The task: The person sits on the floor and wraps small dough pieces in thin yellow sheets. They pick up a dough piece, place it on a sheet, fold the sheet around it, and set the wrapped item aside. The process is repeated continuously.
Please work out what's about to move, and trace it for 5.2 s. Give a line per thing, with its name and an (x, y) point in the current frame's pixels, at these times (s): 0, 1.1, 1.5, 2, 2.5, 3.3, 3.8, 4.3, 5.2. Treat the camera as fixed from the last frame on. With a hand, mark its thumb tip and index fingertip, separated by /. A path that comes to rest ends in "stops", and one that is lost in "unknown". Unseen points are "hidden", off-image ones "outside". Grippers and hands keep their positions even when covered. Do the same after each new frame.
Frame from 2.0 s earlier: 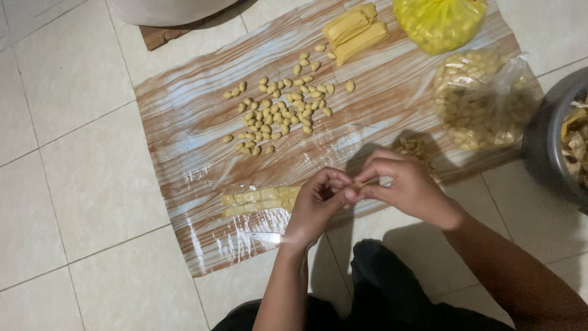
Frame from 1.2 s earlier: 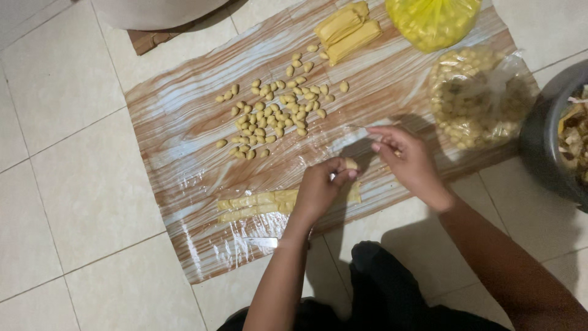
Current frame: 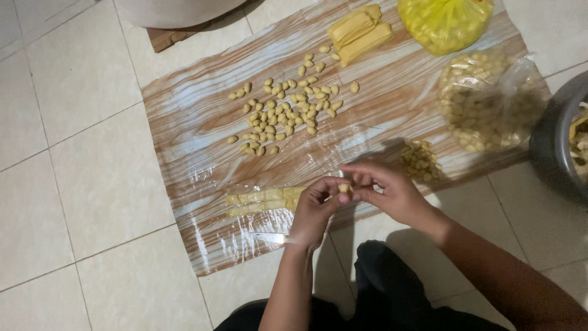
small wrapped dough piece: (345, 188) (354, 193) (355, 194) (353, 189) (356, 189) hidden hidden hidden hidden
left hand: (350, 194)/(348, 183) (348, 190)/(346, 179) (352, 195)/(350, 191) (349, 188)/(351, 177) (355, 194)/(356, 182) (320, 202)/(318, 186) (240, 223)/(240, 219) (286, 207)/(283, 203) unknown
right hand: (353, 196)/(345, 178) (356, 201)/(350, 187) (361, 200)/(360, 193) (361, 198)/(362, 186) (366, 195)/(365, 188) (351, 97)/(353, 95) (406, 164)/(403, 165) (402, 177)/(402, 177) (413, 177)/(411, 174)

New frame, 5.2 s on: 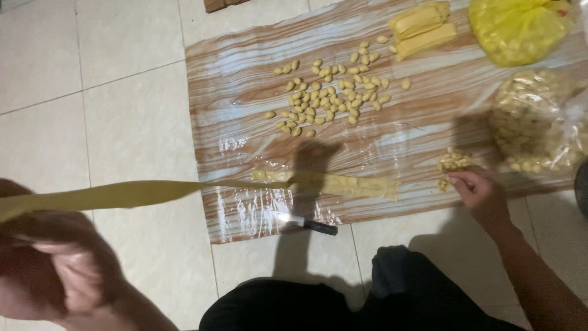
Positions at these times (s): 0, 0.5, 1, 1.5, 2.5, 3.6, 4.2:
thin yellow dough strip: (353, 171) (404, 165) (399, 174) (400, 170) (405, 169) (362, 174) (391, 168)
small wrapped dough piece: hidden hidden (414, 186) (394, 187) (396, 192) hidden (404, 29)
right hand: (452, 181)/(449, 178) (438, 190)/(433, 184) (419, 187)/(416, 185) (402, 201)/(399, 188) (403, 197)/(400, 183) (408, 184)/(407, 179) (443, 184)/(433, 176)

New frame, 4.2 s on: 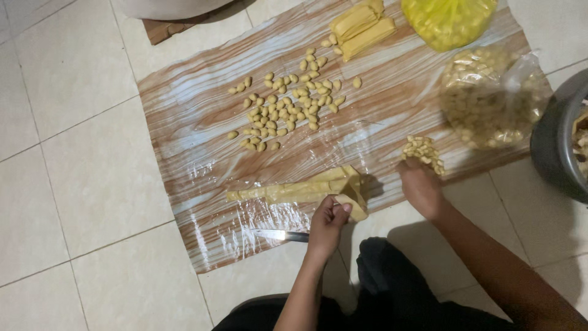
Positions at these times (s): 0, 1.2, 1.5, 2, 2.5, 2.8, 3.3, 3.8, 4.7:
thin yellow dough strip: (333, 180) (319, 182) (328, 180) (300, 192) (323, 181) (299, 193) (327, 180) (323, 183) (303, 193)
left hand: (351, 205)/(352, 205) (351, 196)/(345, 187) (356, 207)/(353, 197) (352, 199)/(346, 183) (351, 195)/(354, 191) (367, 161)/(372, 153) (352, 193)/(351, 196) (348, 212)/(343, 203) (338, 213)/(337, 199)
right hand: (408, 175)/(399, 169) (358, 216)/(355, 192) (363, 206)/(361, 198) (364, 210)/(354, 193) (363, 206)/(363, 198) (373, 183)/(373, 180) (407, 160)/(403, 154) (398, 161)/(396, 157) (345, 220)/(343, 206)

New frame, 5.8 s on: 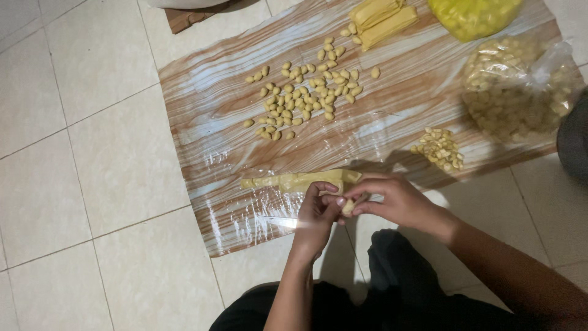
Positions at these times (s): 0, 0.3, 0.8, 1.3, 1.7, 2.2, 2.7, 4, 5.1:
thin yellow dough strip: (326, 178) (319, 183) (318, 181) (367, 162) (356, 174) (343, 189) (353, 176) (349, 180) (354, 189)
left hand: (344, 200)/(338, 192) (345, 196)/(349, 196) (343, 193)/(343, 196) (366, 170)/(364, 161) (366, 176)/(356, 167) (363, 190)/(363, 179) (362, 196)/(359, 184) (349, 179)/(351, 166) (353, 200)/(347, 192)
right hand: (355, 214)/(350, 200) (355, 209)/(358, 200) (376, 177)/(370, 167) (402, 159)/(407, 152) (371, 172)/(365, 167) (365, 195)/(354, 177) (368, 196)/(368, 187) (360, 198)/(363, 193) (422, 146)/(416, 138)

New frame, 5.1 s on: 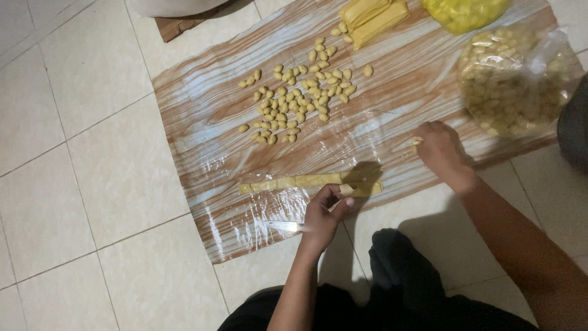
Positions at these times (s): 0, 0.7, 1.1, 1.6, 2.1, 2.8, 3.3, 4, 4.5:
thin yellow dough strip: (354, 189) (344, 181) (345, 176) (348, 176) (358, 189) (347, 178) (348, 182) (342, 181) (317, 171)
left hand: (353, 201)/(347, 193) (355, 183)/(342, 177) (357, 196)/(352, 185) (347, 187)/(341, 181) (352, 191)/(347, 174) (355, 192)/(356, 187) (360, 192)/(359, 174) (337, 186)/(335, 185) (311, 163)/(302, 151)
right hand: (423, 141)/(416, 133) (360, 183)/(358, 176) (355, 196)/(349, 172) (358, 200)/(354, 185) (363, 195)/(350, 170) (364, 199)/(362, 191) (367, 183)/(364, 179) (407, 129)/(407, 126) (393, 142)/(396, 136)

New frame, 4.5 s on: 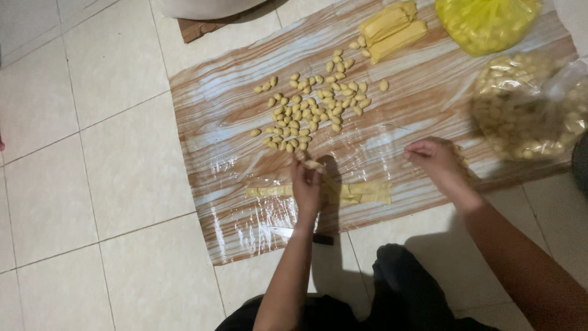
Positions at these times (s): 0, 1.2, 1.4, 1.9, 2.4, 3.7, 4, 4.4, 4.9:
thin yellow dough strip: (326, 179) (341, 199) (357, 199) (353, 202) (362, 203) (379, 194) (359, 188) (348, 187) (347, 195)
small wrapped dough piece: hidden hidden (349, 204) (351, 207) (353, 210) (357, 189) (328, 142) hidden hidden
left hand: (321, 171)/(313, 159) (349, 203)/(344, 195) (349, 207)/(349, 197) (345, 203)/(340, 193) (350, 214)/(351, 202) (365, 187)/(357, 184) (357, 183)/(357, 164) (340, 188)/(343, 184) (351, 203)/(338, 197)
right hand: (404, 156)/(406, 150) (357, 208)/(355, 201) (355, 209)/(351, 199) (352, 216)/(348, 202) (358, 215)/(351, 199) (365, 198)/(366, 193) (371, 189)/(373, 187) (421, 157)/(418, 156) (369, 180)/(369, 175)

